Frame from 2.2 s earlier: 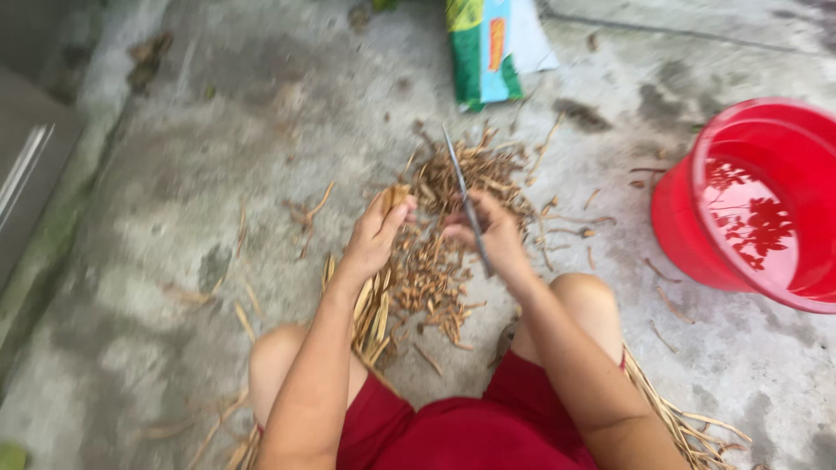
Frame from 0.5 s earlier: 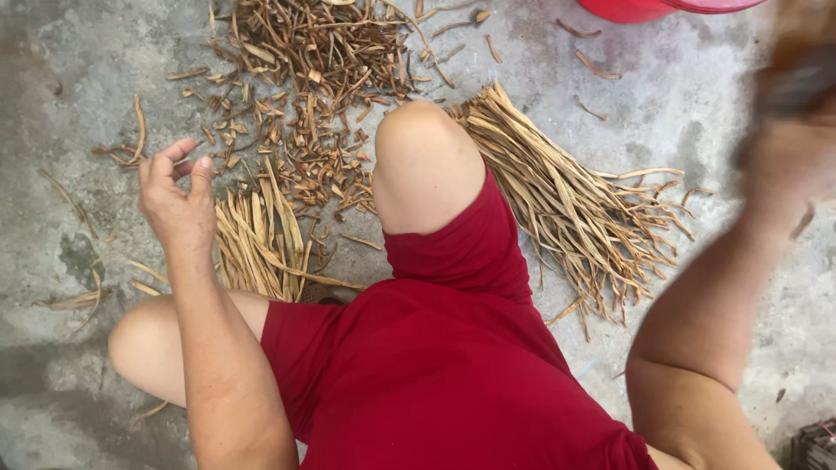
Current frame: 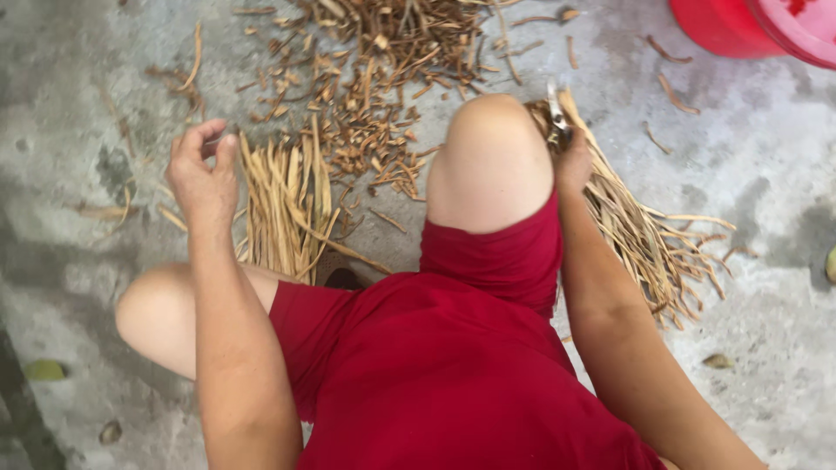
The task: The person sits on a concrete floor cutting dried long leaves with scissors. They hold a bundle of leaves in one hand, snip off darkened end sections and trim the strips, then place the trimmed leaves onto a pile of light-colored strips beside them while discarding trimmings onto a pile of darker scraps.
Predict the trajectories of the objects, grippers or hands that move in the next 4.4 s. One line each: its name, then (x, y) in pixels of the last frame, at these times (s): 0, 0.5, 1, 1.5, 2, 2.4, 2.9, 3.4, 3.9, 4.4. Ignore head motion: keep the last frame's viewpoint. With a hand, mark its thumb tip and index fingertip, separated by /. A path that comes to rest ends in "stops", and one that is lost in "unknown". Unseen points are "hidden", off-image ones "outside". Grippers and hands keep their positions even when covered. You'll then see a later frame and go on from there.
metal scissors: (558, 120) (695, 87) outside outside outside outside (380, 113) (349, 148) (366, 141) (361, 140)
bundle of dried leaves: hidden hidden hidden (269, 206) (218, 176) (167, 162) (141, 142) (229, 125) (227, 129) (233, 134)
left hand: (230, 141)/(219, 124) (231, 157)/(236, 155) (268, 196)/(251, 194) (281, 193)/(257, 190) (223, 173)/(217, 173) (172, 146)/(172, 143) (166, 145)/(164, 125) (260, 143)/(259, 120) (259, 141)/(236, 104) (257, 141)/(254, 110)
right hand: (549, 135)/(574, 114) (653, 82)/(676, 54) (438, 28)/outside (435, 19)/outside (465, 19)/outside (461, 15)/outside (384, 165)/(382, 106) (359, 198)/(351, 144) (373, 203)/(376, 132) (366, 191)/(374, 130)

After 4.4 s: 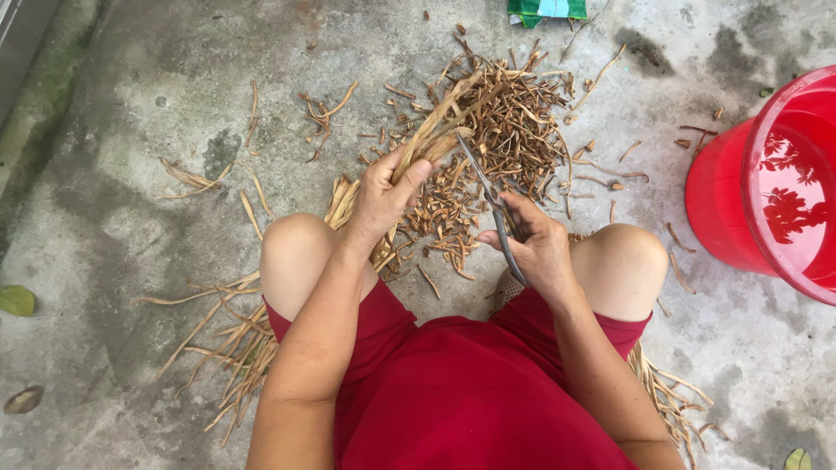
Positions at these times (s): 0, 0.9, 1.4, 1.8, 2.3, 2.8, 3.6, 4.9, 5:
metal scissors: (492, 198) (495, 204) (496, 205) (495, 200) (472, 196) (476, 203) (527, 150) (566, 183) (567, 185)
bundle of dried leaves: (410, 157) (404, 159) (399, 163) (418, 162) (428, 169) (441, 170) (460, 182) (446, 187) (444, 185)
left hand: (429, 168)/(430, 148) (419, 167)/(415, 157) (404, 152)/(412, 148) (436, 173)/(432, 156) (439, 170)/(447, 173) (447, 175)/(457, 186) (468, 192)/(477, 176) (444, 188)/(451, 209) (436, 188)/(451, 203)
right hand: (480, 236)/(502, 196) (480, 244)/(501, 196) (480, 240)/(499, 201) (477, 237)/(493, 197) (444, 232)/(476, 185) (453, 225)/(468, 193) (480, 184)/(504, 154) (530, 212)/(541, 187) (534, 212)/(547, 184)

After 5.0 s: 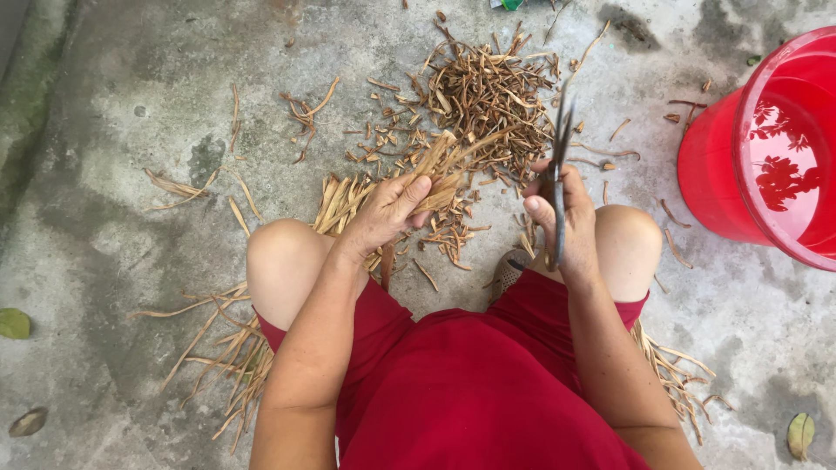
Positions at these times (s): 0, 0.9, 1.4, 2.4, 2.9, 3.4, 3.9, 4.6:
metal scissors: (556, 170) (548, 164) (522, 153) (506, 141) (547, 119) (506, 125) (482, 155) (725, 119)
bundle of dried leaves: (432, 178) (434, 180) (431, 174) (442, 175) (460, 183) (449, 183) (449, 180) (523, 167)
left hand: (424, 182)/(440, 196) (432, 187)/(448, 184) (431, 180)/(444, 172) (444, 190)/(457, 172) (449, 202)/(462, 201) (453, 197)/(470, 180) (456, 199)/(453, 175) (443, 195)/(434, 195)
right hand: (524, 199)/(536, 169) (498, 204)/(522, 170) (464, 189)/(501, 147) (467, 176)/(486, 144) (498, 157)/(519, 122) (466, 172)/(483, 132) (448, 193)/(469, 155) (646, 118)/(692, 104)

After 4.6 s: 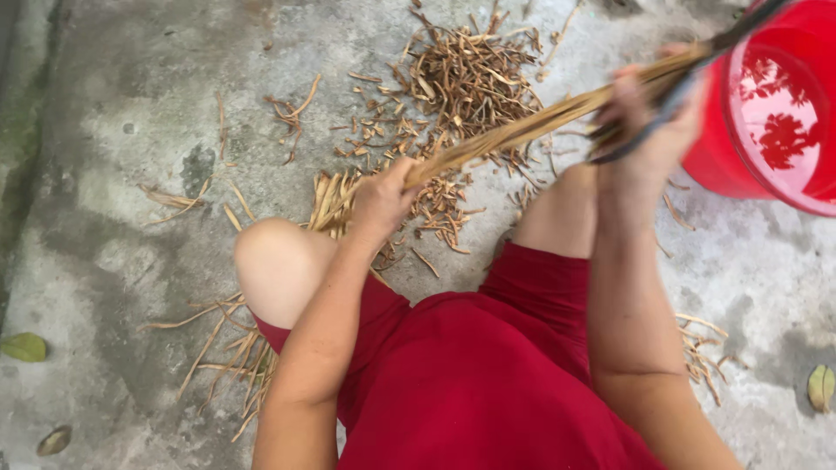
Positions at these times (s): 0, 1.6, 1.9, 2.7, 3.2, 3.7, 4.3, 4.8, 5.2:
metal scissors: (699, 63) (593, 196) (646, 187) (510, 91) (506, 91) (506, 94) (505, 17) (472, 64) (468, 100)
bundle of dried leaves: (503, 137) (635, 271) (621, 255) hidden hidden hidden hidden hidden hidden
bundle of dried leaves: hidden hidden hidden hidden (321, 218) (311, 147) (425, 108) (420, 107) (377, 100)
left hand: (430, 177)/(421, 178) (487, 372)/(509, 328) (359, 319)/(376, 282) (329, 225)/(310, 217) (320, 221)/(314, 222) (320, 156)/(322, 149) (429, 131)/(438, 121) (433, 117)/(438, 114) (403, 105)/(400, 98)
right hand: (619, 72)/(664, 52) (590, 207)/(604, 193) (634, 188)/(645, 174) (498, 117)/(505, 100) (495, 118)/(502, 100) (496, 122)/(503, 100) (468, 67)/(488, 34) (448, 98)/(463, 64) (455, 131)/(462, 82)

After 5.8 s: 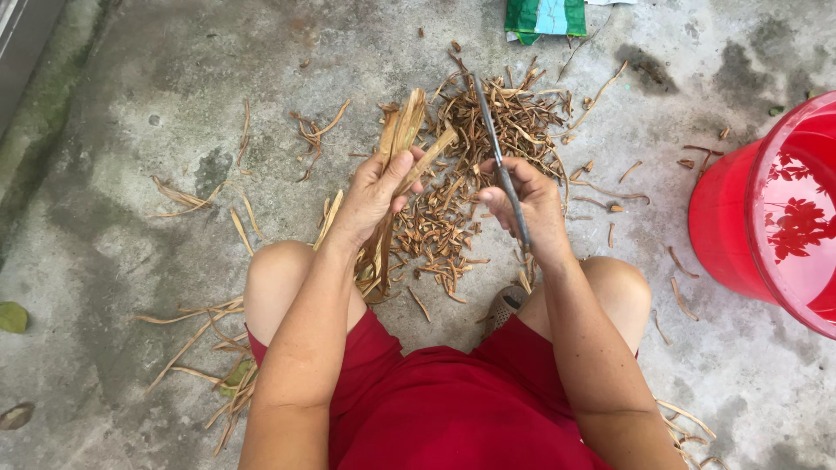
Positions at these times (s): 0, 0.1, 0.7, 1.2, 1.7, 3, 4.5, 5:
metal scissors: (500, 164) (498, 163) (519, 140) (513, 142) (525, 135) (488, 163) (478, 162) (495, 156)
bundle of dried leaves: (396, 159) (396, 159) (437, 188) (428, 178) (390, 165) (414, 172) (409, 168) (434, 178)
left hand: (407, 157)/(422, 161) (405, 153)/(427, 163) (445, 179)/(467, 187) (446, 180)/(451, 176) (412, 158)/(418, 155) (438, 173)/(437, 165) (430, 169)/(433, 162) (450, 180)/(455, 152)
right hand: (479, 196)/(483, 169) (477, 192)/(484, 163) (478, 172)/(495, 142) (476, 169)/(495, 142) (487, 167)/(505, 135) (455, 182)/(481, 142) (447, 189)/(462, 160) (462, 181)/(483, 149)

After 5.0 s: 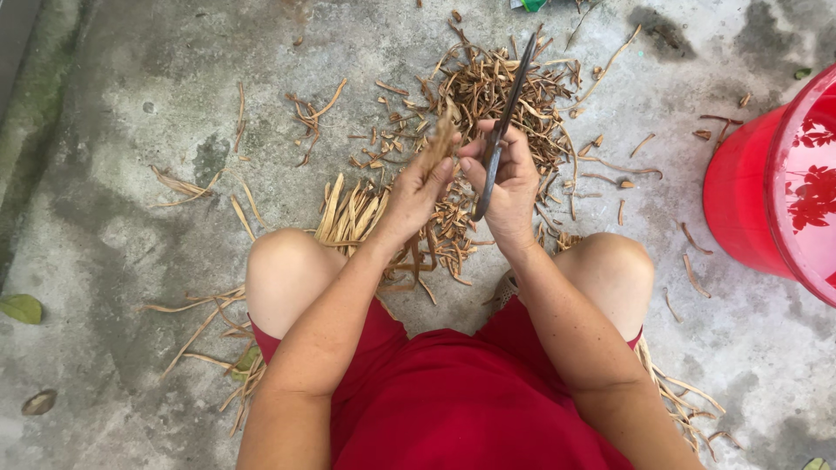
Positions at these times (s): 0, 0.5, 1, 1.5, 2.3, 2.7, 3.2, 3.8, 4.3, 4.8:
metal scissors: (498, 134) (511, 124) (513, 119) (505, 120) (438, 152) (440, 158) (463, 152) (467, 145) (461, 147) (485, 138)
bundle of dried leaves: (434, 159) (452, 165) (442, 177) (443, 178) (414, 166) (413, 165) (414, 166) (418, 166) (412, 159) (434, 171)
left hand: (451, 161)/(456, 131) (464, 170)/(465, 143) (456, 170)/(456, 170) (460, 170)/(458, 171) (423, 144)/(418, 146) (421, 141)/(416, 142) (427, 148)/(423, 149) (430, 151)/(435, 133) (431, 146)/(442, 151) (458, 176)/(454, 142)
right hand: (463, 163)/(484, 127) (477, 152)/(495, 119) (477, 151)/(492, 117) (470, 154)/(486, 118) (417, 198)/(453, 150) (425, 191)/(449, 156) (438, 175)/(449, 158) (438, 178)/(449, 147) (440, 176)/(455, 144) (453, 164)/(474, 132)

